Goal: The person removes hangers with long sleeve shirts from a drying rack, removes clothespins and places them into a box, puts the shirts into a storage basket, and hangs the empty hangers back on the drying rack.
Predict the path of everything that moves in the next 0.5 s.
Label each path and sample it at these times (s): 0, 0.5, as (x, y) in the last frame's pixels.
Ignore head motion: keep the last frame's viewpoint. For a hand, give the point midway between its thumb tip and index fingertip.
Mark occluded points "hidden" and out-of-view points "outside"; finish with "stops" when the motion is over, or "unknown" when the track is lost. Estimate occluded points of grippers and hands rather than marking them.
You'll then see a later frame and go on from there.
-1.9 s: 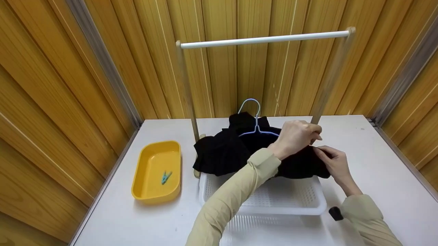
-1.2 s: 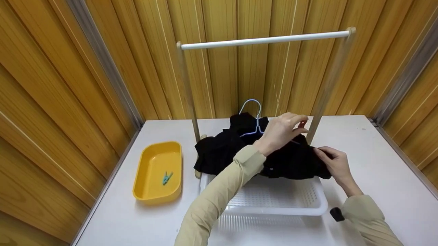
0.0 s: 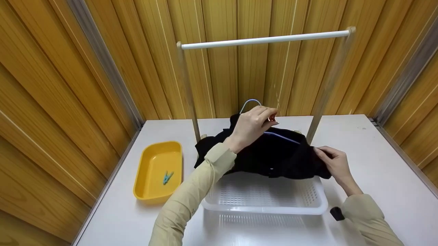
red clothespin: (272, 118) (255, 116)
left hand: (281, 120) (264, 117)

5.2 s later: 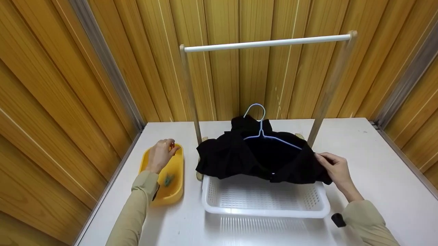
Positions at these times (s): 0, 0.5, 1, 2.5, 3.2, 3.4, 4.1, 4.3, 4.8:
red clothespin: (172, 146) (169, 158) (161, 171) hidden (161, 182) stops
left hand: (180, 149) (177, 162) (170, 169) (167, 181) (172, 166) (174, 163) (186, 153) (187, 153) (193, 152)

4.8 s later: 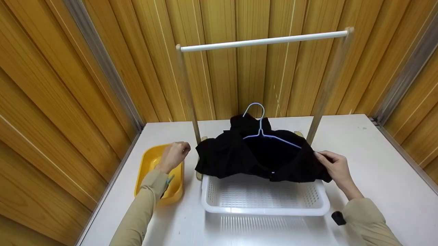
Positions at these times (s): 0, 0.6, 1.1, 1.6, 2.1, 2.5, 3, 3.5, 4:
left hand: (192, 152) (201, 149) (210, 148) (216, 153) (218, 157) (223, 156) (230, 154) (236, 149) (246, 141)

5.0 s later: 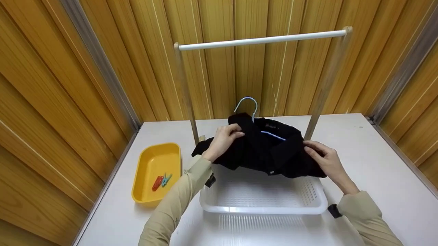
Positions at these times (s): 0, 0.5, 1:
light blue wire hanger: (254, 129) (252, 130) (245, 127)
left hand: (247, 136) (243, 136) (236, 133)

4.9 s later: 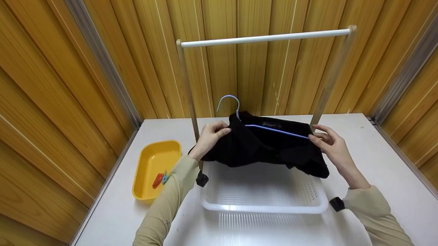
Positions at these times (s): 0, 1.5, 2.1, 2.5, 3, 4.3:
light blue wire hanger: (242, 124) (241, 124) (242, 123) (241, 123) (243, 126) (250, 132)
left hand: (233, 133) (233, 133) (234, 133) (234, 132) (235, 134) (240, 139)
right hand: (318, 133) (319, 139) (317, 142) (306, 147) (307, 151) (287, 137)

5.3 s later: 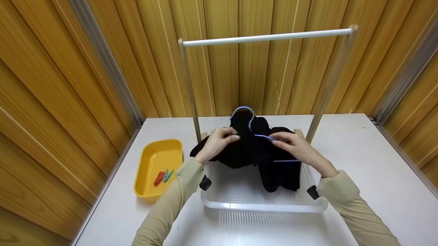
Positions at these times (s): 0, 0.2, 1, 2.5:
light blue wire hanger: (253, 134) (253, 135) (258, 134) (279, 124)
left hand: (242, 140) (243, 140) (245, 138) (224, 121)
right hand: (275, 143) (276, 144) (278, 146) (303, 136)

